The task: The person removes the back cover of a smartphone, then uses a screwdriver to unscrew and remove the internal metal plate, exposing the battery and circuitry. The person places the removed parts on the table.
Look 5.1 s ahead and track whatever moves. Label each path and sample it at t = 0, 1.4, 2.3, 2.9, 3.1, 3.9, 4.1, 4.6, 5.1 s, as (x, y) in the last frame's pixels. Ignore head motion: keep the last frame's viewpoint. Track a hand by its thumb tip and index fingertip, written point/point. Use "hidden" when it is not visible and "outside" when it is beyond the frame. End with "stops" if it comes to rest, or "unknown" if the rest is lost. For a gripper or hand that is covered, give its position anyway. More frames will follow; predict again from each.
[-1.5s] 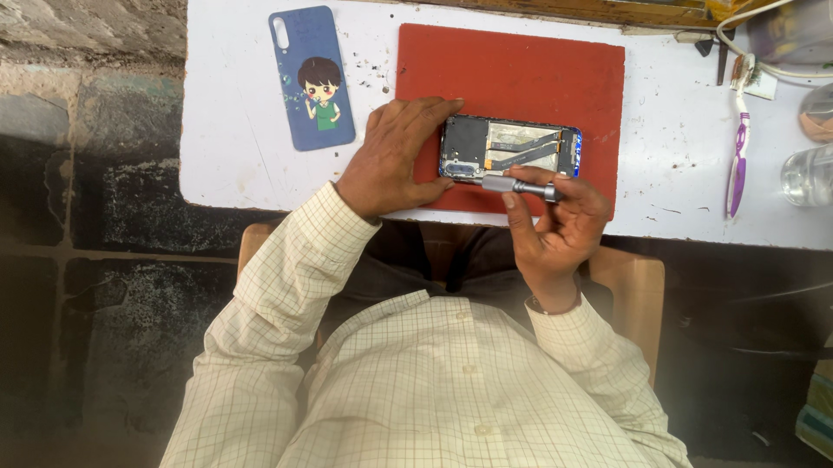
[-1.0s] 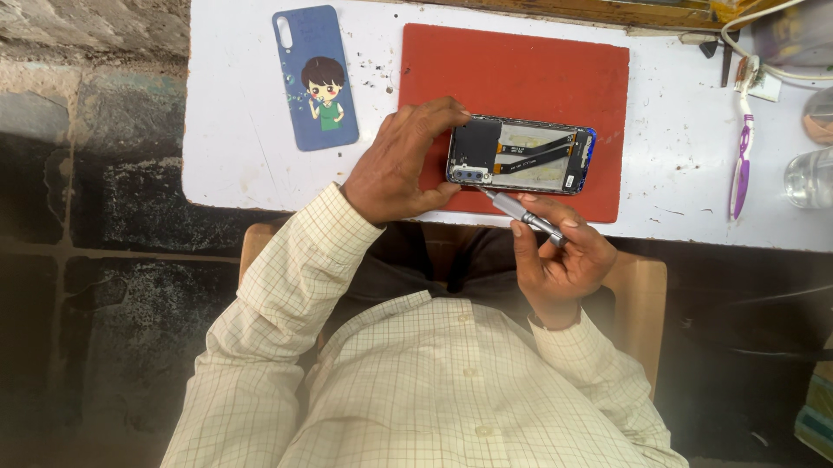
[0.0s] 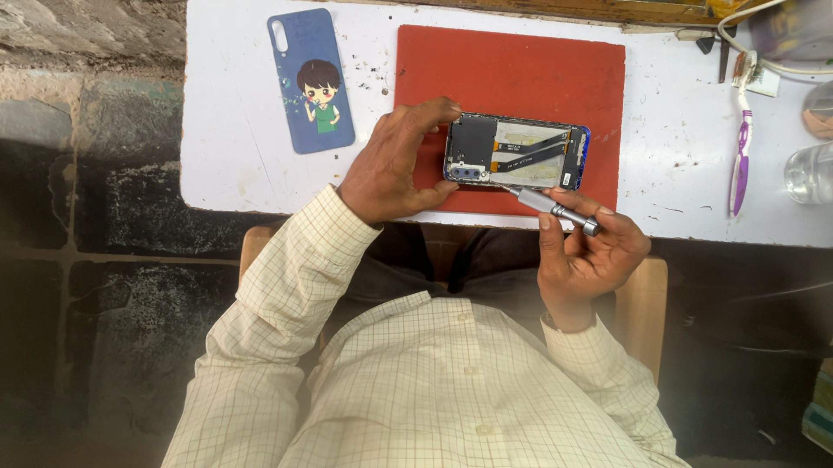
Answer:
silver precision screwdriver: (551, 207) (587, 181) (694, 133) stops
black internal cover plate: (469, 147) (469, 150) (465, 154) (465, 149) (465, 150) (471, 152) (476, 148) (376, 26) (377, 82)
left hand: (452, 189)/(451, 110) (451, 192)/(457, 115) (467, 206)/(458, 114) (468, 196)/(464, 119) (470, 194)/(465, 119) (470, 194)/(471, 115) (472, 195)/(458, 92) (332, 86)/(322, 67) (355, 87)/(347, 66)
right hand: (547, 218)/(601, 213) (585, 186)/(645, 187) (644, 154)/(656, 137) (507, 166)/(488, 140) (501, 164)/(484, 139) (488, 163)/(483, 172) (494, 155)/(488, 167) (401, 44)/(403, 42) (396, 63)/(382, 51)

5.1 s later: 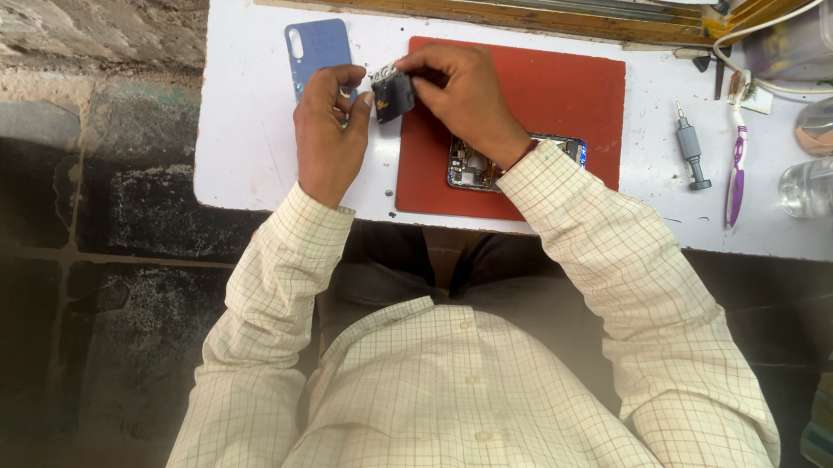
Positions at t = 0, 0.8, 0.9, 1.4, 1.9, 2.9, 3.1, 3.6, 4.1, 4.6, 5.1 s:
black internal cover plate: (392, 94) (514, 75) (519, 86) (455, 82) (331, 64) stops
left hand: (370, 98)/(363, 78) (402, 144)/(392, 81) (394, 143)/(389, 81) (399, 104)/(391, 90) (315, 69)/(324, 70) (321, 73)/(294, 47) (427, 164)/(413, 95) (463, 210)/(464, 121) (469, 215)/(469, 128) (469, 224)/(472, 141) (469, 226)/(471, 142)
right hand: (409, 76)/(397, 65) (520, 97)/(522, 102) (524, 106)/(527, 104) (457, 98)/(467, 92) (431, 166)/(436, 155) (607, 200)/(618, 196) (579, 208)/(617, 170) (544, 206)/(596, 142) (520, 203)/(522, 194) (500, 190)/(504, 187) (500, 190)/(505, 188)

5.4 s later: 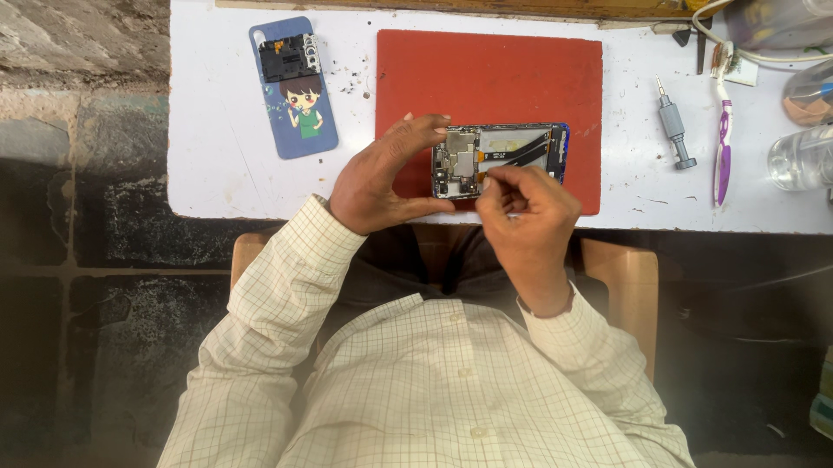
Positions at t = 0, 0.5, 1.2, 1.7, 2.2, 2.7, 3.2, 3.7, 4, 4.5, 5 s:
right hand: (489, 177)/(490, 170) (478, 162)/(483, 163) (478, 161)/(484, 167) (521, 151)/(519, 153) (530, 168)/(534, 160) (511, 170)/(502, 130) (526, 164)/(516, 146) (521, 163)/(528, 146) (521, 164)/(528, 147) (488, 176)/(488, 149) (469, 166)/(479, 164)

